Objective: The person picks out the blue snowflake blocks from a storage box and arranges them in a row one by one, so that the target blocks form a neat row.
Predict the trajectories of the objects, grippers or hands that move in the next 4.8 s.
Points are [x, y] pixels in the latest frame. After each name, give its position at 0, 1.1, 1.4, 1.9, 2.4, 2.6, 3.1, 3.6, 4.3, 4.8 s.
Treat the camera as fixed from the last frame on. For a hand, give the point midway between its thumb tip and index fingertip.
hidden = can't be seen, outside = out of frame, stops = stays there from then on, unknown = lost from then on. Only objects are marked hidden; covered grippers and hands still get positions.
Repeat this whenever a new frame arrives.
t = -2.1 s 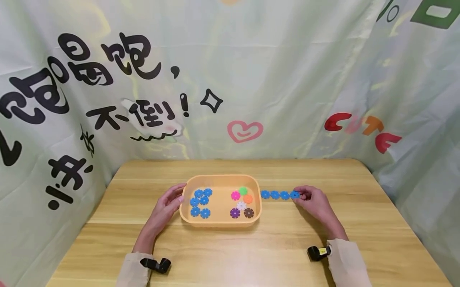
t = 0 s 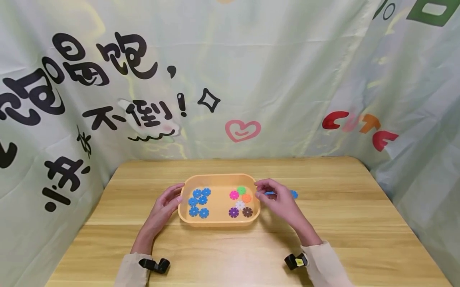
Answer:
blue snowflake block: [203, 213] [203, 213] [203, 213] [203, 213] [203, 213] [204, 213] [205, 212] [204, 213] [211, 202] [222, 197]
right hand: [260, 190] [220, 200] [214, 204] [208, 211] [206, 215] [207, 215] [209, 214] [210, 211] [214, 200] [224, 197]

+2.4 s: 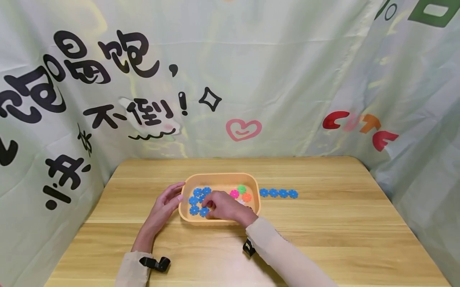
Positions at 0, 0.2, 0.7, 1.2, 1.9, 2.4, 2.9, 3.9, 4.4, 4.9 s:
blue snowflake block: [204, 212] [204, 212] [205, 211] [205, 212] [212, 201] [222, 196] [234, 194] [264, 189] [287, 183] [301, 185]
right hand: [207, 214] [208, 214] [210, 213] [211, 210] [215, 199] [225, 196] [235, 196] [268, 191] [291, 185] [305, 187]

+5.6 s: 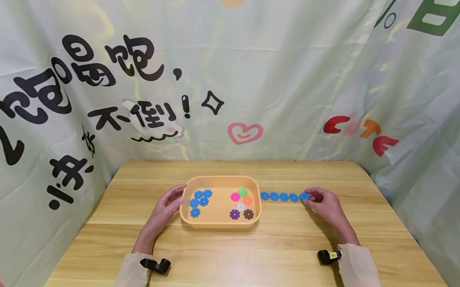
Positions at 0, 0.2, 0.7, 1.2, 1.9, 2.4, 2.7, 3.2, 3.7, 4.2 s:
right hand: [309, 197] [310, 199] [309, 200] [309, 192] [282, 192] [254, 193] [235, 192] [216, 190] [212, 195] [210, 199]

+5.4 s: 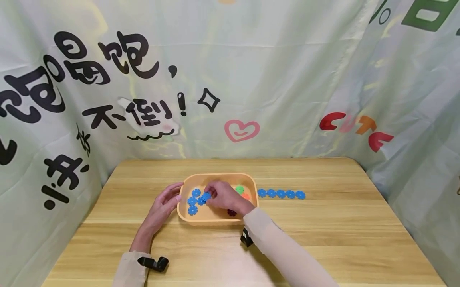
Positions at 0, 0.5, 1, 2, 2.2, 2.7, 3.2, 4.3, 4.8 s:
blue snowflake block: [206, 196] [212, 193] [222, 191] [250, 190] [255, 190] [275, 186] [289, 185] [313, 190] [311, 194]
right hand: [209, 200] [213, 196] [225, 195] [253, 192] [258, 192] [279, 188] [293, 186] [318, 190] [316, 195]

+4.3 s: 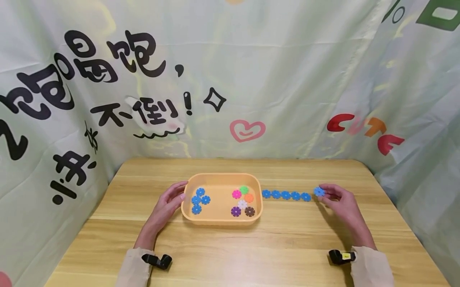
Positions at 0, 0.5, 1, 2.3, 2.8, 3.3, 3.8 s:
right hand: [324, 193] [321, 198] [321, 199] [321, 189] [304, 186] [282, 189] [257, 194]

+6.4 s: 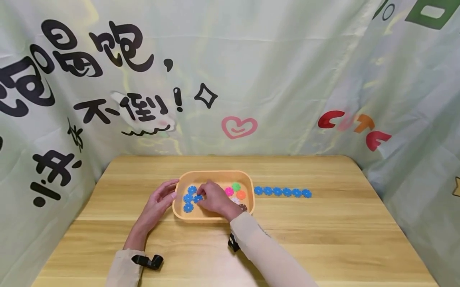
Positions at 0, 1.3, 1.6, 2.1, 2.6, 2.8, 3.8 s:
blue snowflake block: [198, 199] [202, 190] [205, 188] [216, 188] [231, 186] [236, 185] [267, 183]
right hand: [200, 201] [203, 190] [206, 190] [217, 190] [232, 188] [238, 188] [269, 184]

